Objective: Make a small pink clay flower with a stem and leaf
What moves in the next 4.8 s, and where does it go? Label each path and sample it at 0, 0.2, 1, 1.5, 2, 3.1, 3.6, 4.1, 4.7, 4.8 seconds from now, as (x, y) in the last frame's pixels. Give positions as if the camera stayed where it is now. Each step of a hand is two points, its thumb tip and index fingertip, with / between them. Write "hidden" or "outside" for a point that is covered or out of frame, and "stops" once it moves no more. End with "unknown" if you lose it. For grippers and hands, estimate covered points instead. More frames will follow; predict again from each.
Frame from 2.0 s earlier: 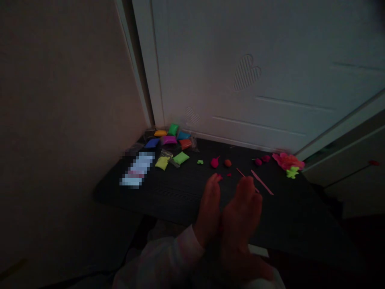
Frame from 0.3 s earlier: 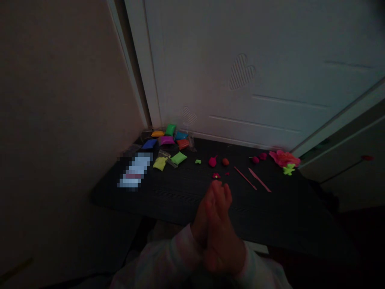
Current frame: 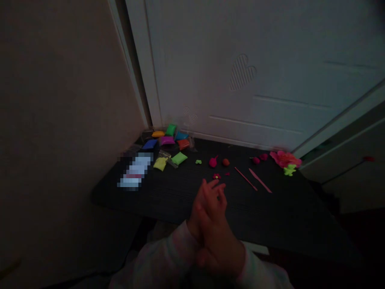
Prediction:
small pink clay ball (petal): hidden hidden hidden (210, 209) (212, 213) (223, 183) stops
right hand: (193, 262)/(194, 202) (197, 244)/(200, 193) (229, 203)/(220, 168) (235, 205)/(229, 191) (213, 220)/(211, 209) (224, 187)/(222, 182) stops

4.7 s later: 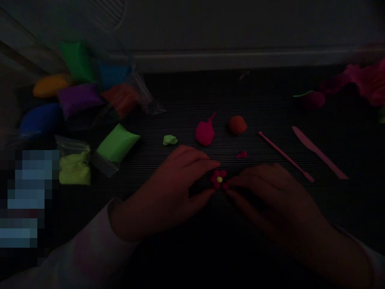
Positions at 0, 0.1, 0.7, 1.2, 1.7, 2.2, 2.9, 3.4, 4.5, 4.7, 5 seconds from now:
large lump of pink clay: (205, 133) (205, 133) (205, 133) (205, 133) (205, 133) (205, 133) (205, 133) (205, 133) (205, 133) (205, 133) (208, 126)
small scrap of pink clay: (242, 155) (242, 155) (242, 155) (242, 155) (242, 155) (242, 155) (242, 155) (240, 157) (233, 177) (238, 165) (242, 153)
left hand: (211, 188)/(223, 167) (213, 188)/(222, 172) (215, 188)/(222, 175) (213, 190)/(222, 171) (214, 188)/(222, 176) (214, 189)/(222, 175) (216, 195)/(222, 172) (215, 188)/(226, 172) (203, 171)/(213, 157) (202, 151)/(208, 134) (211, 142)/(214, 124)
right hand: (233, 195)/(227, 187) (232, 194)/(227, 188) (232, 194)/(227, 187) (235, 195)/(229, 188) (234, 192)/(230, 190) (235, 194)/(229, 189) (236, 195)/(232, 185) (239, 164)/(241, 155) (245, 188)/(235, 181) (244, 177)/(241, 167) (243, 159)/(242, 153)

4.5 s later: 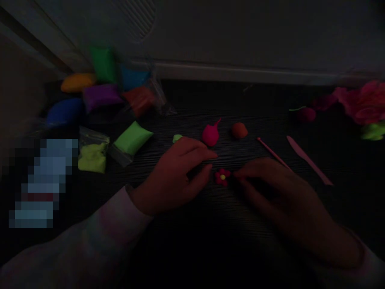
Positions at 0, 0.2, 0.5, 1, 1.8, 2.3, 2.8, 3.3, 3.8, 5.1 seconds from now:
large lump of pink clay: (210, 135) (210, 135) (214, 130) (223, 140) (223, 146) hidden hidden hidden (218, 146) (218, 150)
small scrap of pink clay: (233, 174) (238, 165) (243, 155) (243, 138) (237, 143) (270, 135) (262, 136) (263, 137) (260, 138) (252, 140)
left hand: (208, 167)/(217, 156) (208, 150)/(214, 136) (216, 143)/(219, 128) (216, 155)/(227, 142) (219, 157)/(231, 145) (220, 146)/(219, 145) (224, 149)/(223, 147) (223, 151)/(222, 147) (220, 150)/(222, 147) (226, 152)/(225, 150)
right hand: (243, 184)/(235, 178) (243, 175)/(241, 166) (243, 159)/(242, 154) (248, 144)/(238, 131) (238, 148)/(230, 142) (267, 136)/(266, 128) (272, 130)/(263, 129) (263, 140)/(261, 128) (258, 138)/(249, 130) (258, 139)/(253, 132)

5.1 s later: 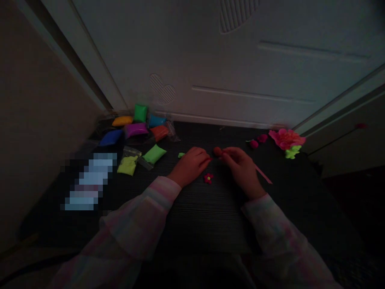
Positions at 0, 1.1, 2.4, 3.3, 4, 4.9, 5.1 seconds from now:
small scrap of pink clay: (222, 154) (227, 153) (217, 157) (231, 151) (215, 158) (225, 154) (226, 155)
right hand: (225, 154)/(223, 151) (227, 153)/(227, 150) (217, 158)/(216, 153) (228, 151)/(225, 153) (216, 159)/(216, 160) (231, 150)/(226, 152) (228, 152)/(227, 153)

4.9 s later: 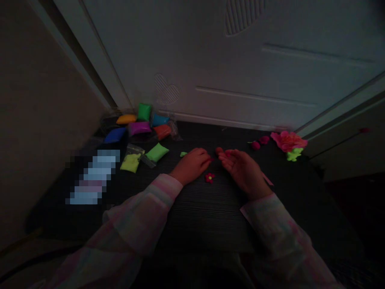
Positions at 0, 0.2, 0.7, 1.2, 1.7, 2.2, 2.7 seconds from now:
small scrap of pink clay: (226, 154) (227, 154) (224, 152) (230, 152) (242, 149) (244, 148) (238, 149)
left hand: (211, 163)/(210, 163) (211, 162)/(210, 163) (211, 162)/(211, 161) (212, 162)/(211, 160) (207, 156)/(210, 151) stops
right hand: (232, 151)/(228, 152) (229, 152)/(229, 153) (226, 156)/(225, 149) (234, 150)/(231, 147) (244, 146)/(240, 149) (247, 144)/(240, 149) (242, 148)/(238, 148)

